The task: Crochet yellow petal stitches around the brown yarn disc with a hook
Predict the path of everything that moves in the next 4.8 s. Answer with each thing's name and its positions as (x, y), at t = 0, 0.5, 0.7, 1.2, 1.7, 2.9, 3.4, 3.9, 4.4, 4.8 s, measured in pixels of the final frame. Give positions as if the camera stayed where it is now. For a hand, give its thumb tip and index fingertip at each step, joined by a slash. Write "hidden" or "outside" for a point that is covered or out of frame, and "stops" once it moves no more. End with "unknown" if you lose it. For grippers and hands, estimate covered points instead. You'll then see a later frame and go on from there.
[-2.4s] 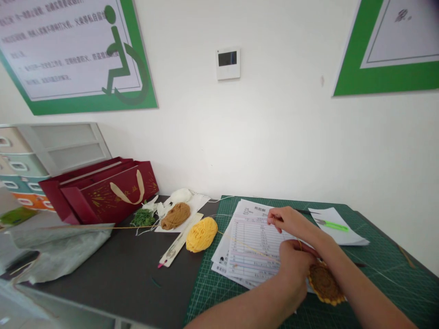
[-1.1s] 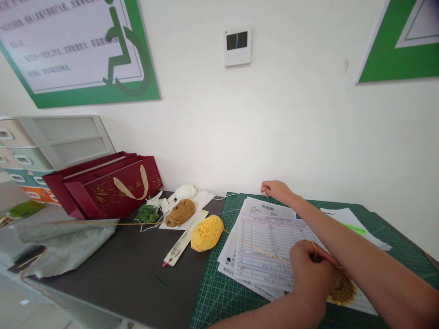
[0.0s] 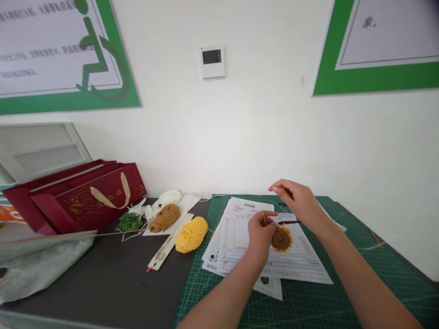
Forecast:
brown crocheted disc with yellow edging: (281, 239) (244, 209) (245, 209) (232, 204) (214, 200) hidden (274, 248) (283, 257) (263, 222) (258, 216)
dark-handled crochet hook: (288, 222) (254, 192) (256, 192) (239, 186) (217, 181) hidden (289, 240) (295, 249) (280, 212) (276, 204)
left hand: (277, 215)/(274, 211) (236, 191)/(235, 188) (236, 191)/(236, 188) (219, 188)/(219, 185) (205, 188)/(204, 185) unknown
right hand: (271, 189)/(269, 194) (276, 205)/(278, 206) (274, 207)/(275, 208) (285, 206)/(283, 211) (318, 202)/(314, 207) (296, 188)/(283, 194) (255, 201)/(252, 198) (249, 203)/(246, 199) (300, 188)/(297, 186) (277, 204)/(269, 201)

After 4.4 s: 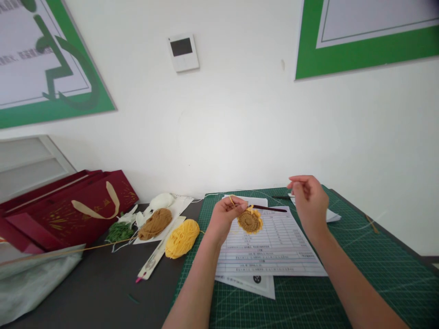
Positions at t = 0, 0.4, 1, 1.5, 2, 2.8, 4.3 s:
dark-handled crochet hook: (268, 208) (262, 201) (268, 206) (271, 208) (267, 204) (269, 206) (274, 205)
thin translucent white wire: hidden hidden (204, 232) (202, 212) (202, 214) (201, 215) (136, 255)
left hand: (245, 203)/(246, 197) (234, 197)/(236, 191) (245, 204)/(247, 201) (248, 205)/(249, 206) (246, 204)/(246, 203) stops
right hand: (286, 181)/(284, 179) (260, 201)/(254, 199) (251, 207)/(251, 206) (250, 213)/(257, 215) (250, 210)/(255, 213) (250, 209)/(251, 208) (254, 204)/(256, 206)

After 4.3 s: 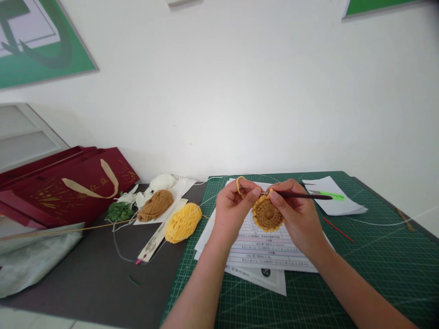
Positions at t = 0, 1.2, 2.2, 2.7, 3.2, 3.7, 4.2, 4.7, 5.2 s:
brown crocheted disc with yellow edging: (268, 214) (273, 204) (272, 207) (274, 202) (280, 198) (278, 202) (279, 203) (277, 212) (273, 214)
dark-handled crochet hook: (298, 195) (296, 189) (295, 191) (303, 189) (314, 189) (310, 197) (320, 204) (320, 202) (313, 205)
thin translucent white wire: (118, 251) (163, 260) (162, 262) (162, 256) (163, 254) (163, 248) (160, 252) (164, 257) (162, 266)
left hand: (261, 189)/(257, 192) (246, 182)/(248, 177) (245, 181)/(245, 177) (246, 181)/(254, 180) (255, 184)/(264, 192) (274, 194)/(276, 183) (253, 186)/(257, 209) (246, 177)/(252, 187) (265, 196)/(262, 175)
right hand: (270, 192)/(272, 194) (275, 185)/(271, 183) (274, 186)/(270, 183) (279, 184)/(276, 182) (287, 181)/(286, 182) (283, 186)/(283, 189) (287, 189)/(291, 192) (284, 193)/(288, 195) (277, 197)/(278, 199)

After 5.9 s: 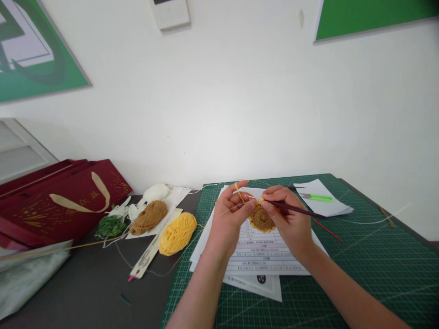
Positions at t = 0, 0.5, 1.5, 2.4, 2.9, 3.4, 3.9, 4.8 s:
dark-handled crochet hook: (292, 207) (292, 205) (285, 208) (279, 202) (287, 199) (289, 205) (286, 200) (289, 205)
thin translucent white wire: (158, 276) (159, 278) (135, 321) (116, 322) (128, 321) (128, 315) (128, 316) (134, 303)
left hand: (259, 201)/(248, 183) (258, 200)/(246, 182) (257, 202)/(246, 183) (252, 207)/(243, 191) (258, 205)/(247, 183) (262, 207)/(251, 186) (258, 205)/(246, 185) (254, 202)/(242, 184)
right hand: (264, 201)/(265, 203) (264, 200)/(265, 201) (259, 203)/(259, 205) (255, 202)/(258, 204) (261, 201)/(262, 200) (257, 204)/(261, 205) (260, 204)/(262, 201) (264, 200)/(265, 199)

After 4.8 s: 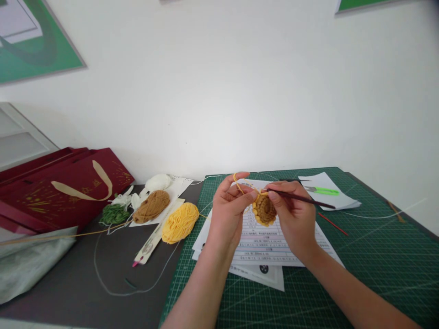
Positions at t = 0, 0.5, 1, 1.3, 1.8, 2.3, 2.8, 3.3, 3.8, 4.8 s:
brown crocheted disc with yellow edging: (264, 208) (268, 208) (267, 208) (267, 209) (265, 209) (266, 209) (266, 208) (266, 204) (266, 199) (270, 201)
dark-handled crochet hook: (298, 197) (301, 183) (315, 183) (323, 193) (320, 228) (314, 247) (305, 226) (306, 229) (327, 214) (340, 219)
thin translucent white wire: (136, 292) (139, 286) (142, 284) (143, 282) (146, 280) (144, 284) (142, 283) (139, 287) (138, 281) (141, 284)
left hand: (260, 193)/(247, 175) (263, 194)/(250, 174) (263, 192)/(251, 175) (264, 193)/(252, 176) (264, 193)/(252, 176) (265, 194)/(254, 173) (263, 192)/(246, 172) (259, 190)/(244, 176) (262, 189)/(247, 174) (268, 194)/(261, 183)
right hand: (270, 191)/(271, 191) (280, 188)/(279, 189) (287, 189)/(286, 189) (286, 193)/(284, 195) (278, 204)/(272, 210) (276, 211)/(270, 215) (271, 204)/(272, 207) (273, 204)/(272, 210) (284, 202)/(283, 201) (289, 200)/(285, 206)

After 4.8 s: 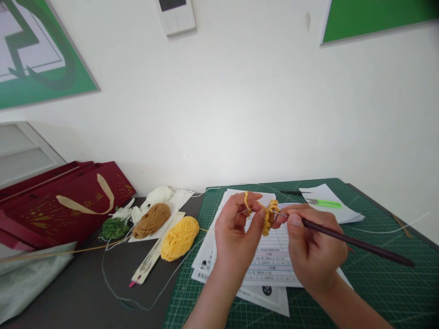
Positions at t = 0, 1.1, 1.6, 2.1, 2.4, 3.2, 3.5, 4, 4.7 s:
brown crocheted disc with yellow edging: (270, 218) (273, 218) (278, 229) (267, 234) (266, 236) (264, 232) (266, 233) (271, 233) (286, 216)
dark-handled crochet hook: (340, 237) (300, 201) (305, 209) (304, 216) (312, 226) (307, 225) (309, 230) (308, 224) (318, 205)
thin translucent white wire: (141, 306) (136, 306) (136, 306) (131, 310) (124, 319) (125, 313) (131, 309) (131, 301) (134, 290)
left hand: (267, 210)/(260, 199) (262, 207)/(246, 186) (265, 212)/(238, 174) (260, 211)/(228, 169) (263, 214)/(238, 174) (262, 215)/(234, 170) (263, 215)/(239, 174) (268, 215)/(244, 177) (243, 197)/(248, 201)
right hand: (288, 216)/(285, 222) (280, 201)/(278, 203) (283, 208)/(282, 212) (277, 213)/(279, 213) (277, 220)/(281, 219) (277, 221)/(277, 217) (273, 220)/(275, 216) (270, 217)/(274, 215) (284, 196)/(287, 199)

